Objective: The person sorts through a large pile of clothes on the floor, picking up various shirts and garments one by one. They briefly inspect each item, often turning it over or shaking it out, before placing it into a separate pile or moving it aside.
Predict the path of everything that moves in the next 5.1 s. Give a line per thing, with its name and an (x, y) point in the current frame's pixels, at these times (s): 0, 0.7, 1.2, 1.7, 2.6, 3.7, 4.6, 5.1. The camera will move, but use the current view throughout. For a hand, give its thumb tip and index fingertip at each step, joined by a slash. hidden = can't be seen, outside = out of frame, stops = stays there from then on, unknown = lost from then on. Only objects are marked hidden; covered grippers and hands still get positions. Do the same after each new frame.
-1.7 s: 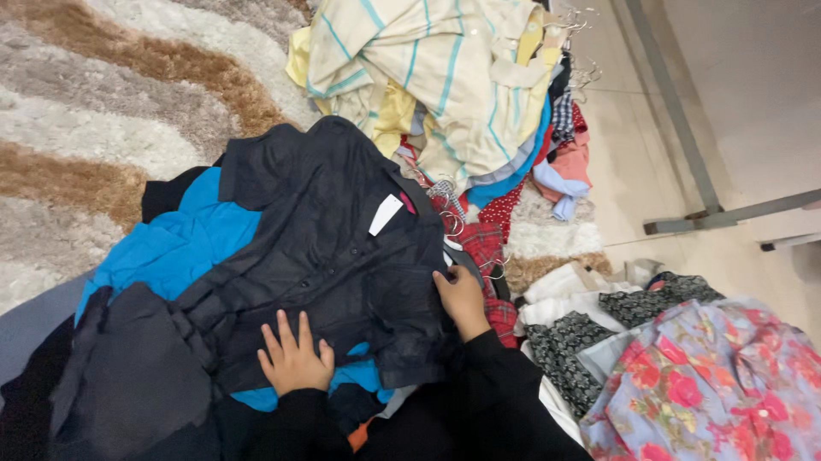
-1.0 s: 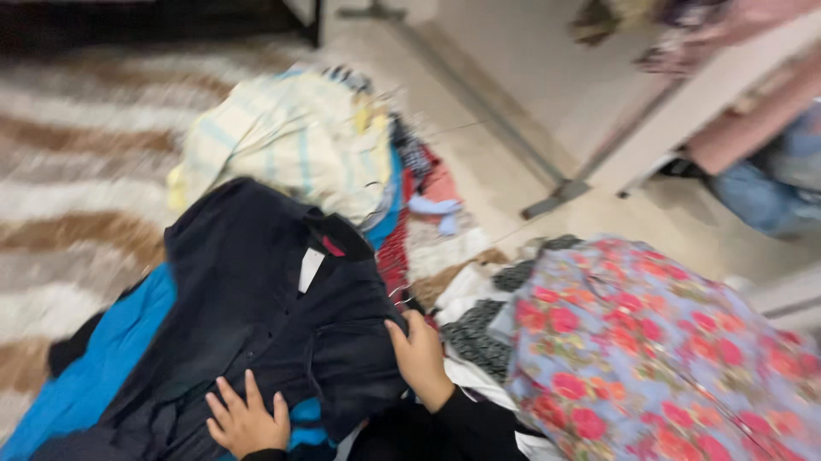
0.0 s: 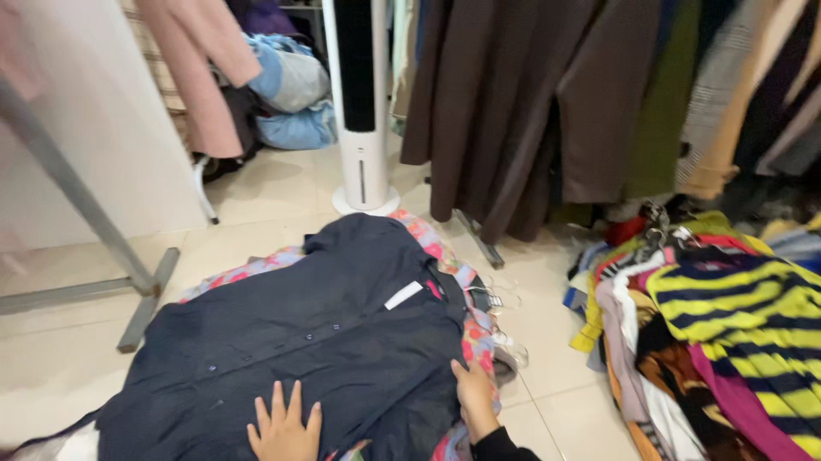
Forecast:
dark navy button-up dress: (301, 346) outside stops
blue Klein T-shirt: hidden hidden hidden outside (204, 393) (300, 342) stops
left hand: (318, 412)/(297, 389) outside outside outside outside/(116, 433) (346, 419)/(335, 406) (334, 401)/(329, 388) outside
right hand: (454, 367)/(461, 367) outside outside outside (409, 359)/(411, 363) (523, 299)/(520, 290) (479, 313)/(489, 295) outside

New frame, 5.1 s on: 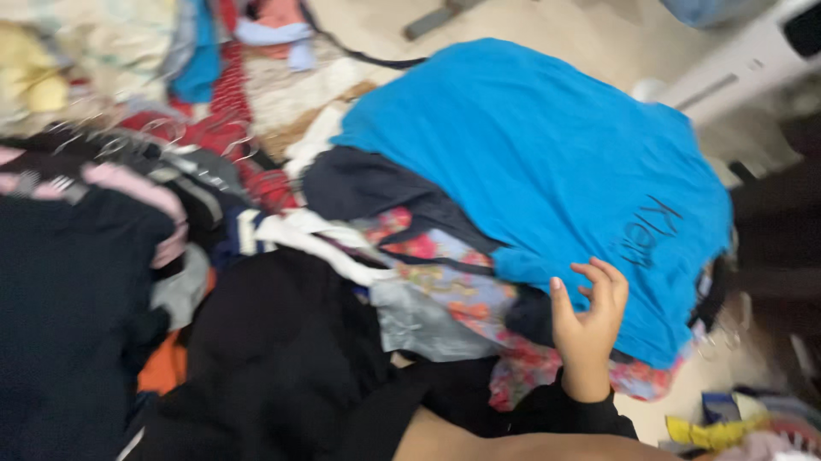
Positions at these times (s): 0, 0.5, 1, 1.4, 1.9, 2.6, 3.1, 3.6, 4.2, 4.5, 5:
dark navy T-shirt: (71, 307) (71, 307) (71, 307) (74, 257) (200, 163) (550, 182) (534, 187) (475, 174) stops
pink graphic T-shirt: (141, 199) (141, 199) (141, 199) (141, 199) (141, 199) (141, 199) (141, 199) (141, 199) (141, 199) outside outside
left hand: (250, 332)/(247, 310) (185, 384)/(233, 365) (77, 362)/(28, 353) (124, 282)/(86, 263) (204, 207)/(169, 160) (505, 239)/(513, 209) (485, 237)/(491, 209) (35, 275)/outside (14, 350)/outside (20, 346)/outside (9, 337)/outside
right hand: (556, 288)/(574, 276) (253, 264)/(256, 240) (190, 235)/(207, 219) (241, 189)/(260, 193) (425, 254)/(426, 256) (631, 372)/(627, 366) (638, 373)/(645, 380) (395, 238)/(424, 225) (113, 214)/(132, 191) (111, 210)/(142, 208) (87, 244)/(114, 249)

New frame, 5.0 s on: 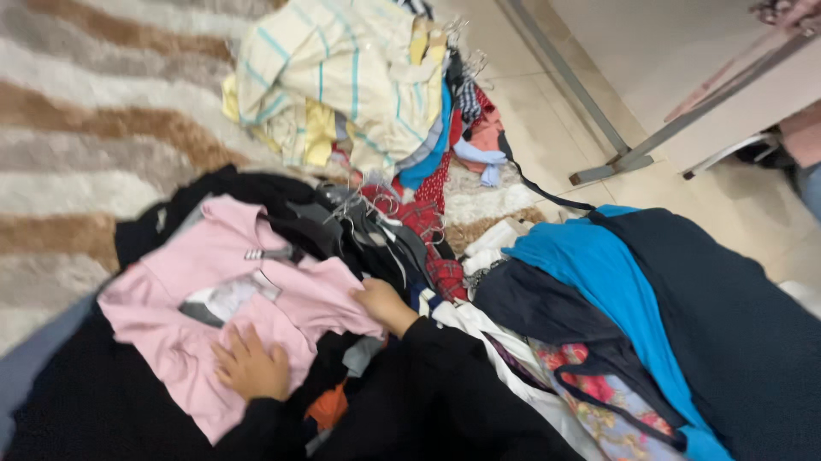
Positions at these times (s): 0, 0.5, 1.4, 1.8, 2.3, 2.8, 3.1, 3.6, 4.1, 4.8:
pink graphic T-shirt: (231, 301) (235, 302) (235, 297) (403, 212) (663, 319) (608, 309) (647, 323) (664, 300) stops
black T-shirt: (83, 397) (83, 397) (83, 397) (83, 397) (83, 397) (83, 397) (83, 397) (83, 397) (205, 320) (263, 274)
left hand: (276, 354)/(249, 332) (284, 389)/(262, 354) (275, 377)/(252, 346) (395, 275)/(374, 242) (714, 348)/(726, 311) (696, 373)/(693, 347) (533, 290)/(538, 270) (287, 328)/(264, 304) (292, 335)/(267, 310) (326, 316)/(297, 296)
right hand: (352, 294)/(364, 303) (348, 288)/(359, 298) (363, 297)/(371, 308) (521, 267)/(520, 276) outside outside outside (419, 274)/(426, 261) (364, 266)/(375, 267) (420, 265)/(427, 264)

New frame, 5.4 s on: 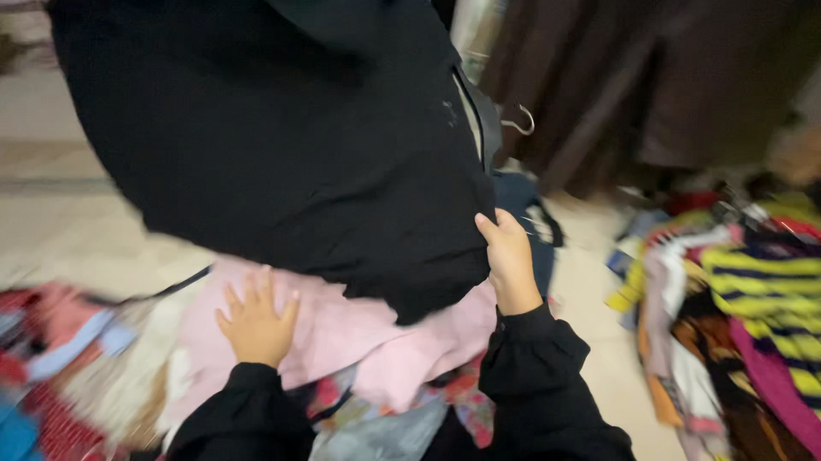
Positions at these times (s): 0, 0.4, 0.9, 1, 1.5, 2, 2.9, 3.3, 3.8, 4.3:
black T-shirt: (295, 141) (457, 220) (391, 165) (310, 185) outside (361, 220) (320, 259) stops
left hand: (297, 307)/(270, 283) (374, 306)/(356, 284) (364, 324)/(353, 306) (333, 334)/(318, 313) (197, 385)/(77, 391) (255, 353)/(267, 301) outside outside outside outside
right hand: (475, 222)/(475, 215) (543, 277)/(546, 269) (381, 280)/(389, 251) (310, 329)/(313, 294) (154, 253)/(162, 218) (502, 217)/(500, 211) (308, 411)/(310, 381) outside outside (260, 440)/(264, 439)

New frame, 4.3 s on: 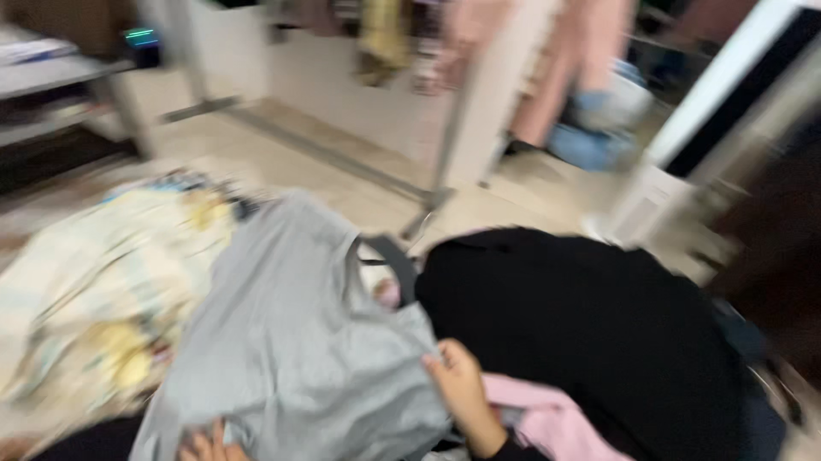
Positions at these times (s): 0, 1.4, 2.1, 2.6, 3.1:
light gray T-shirt: (295, 346) (508, 297) stops
orange short-sleeved dress: outside outside outside outside (283, 292)
left hand: (238, 439)/(235, 449) outside outside outside (315, 391)/(286, 351)
right hand: (431, 370)/(434, 372) (370, 428)/(383, 395) outside outside (464, 372)/(465, 378)

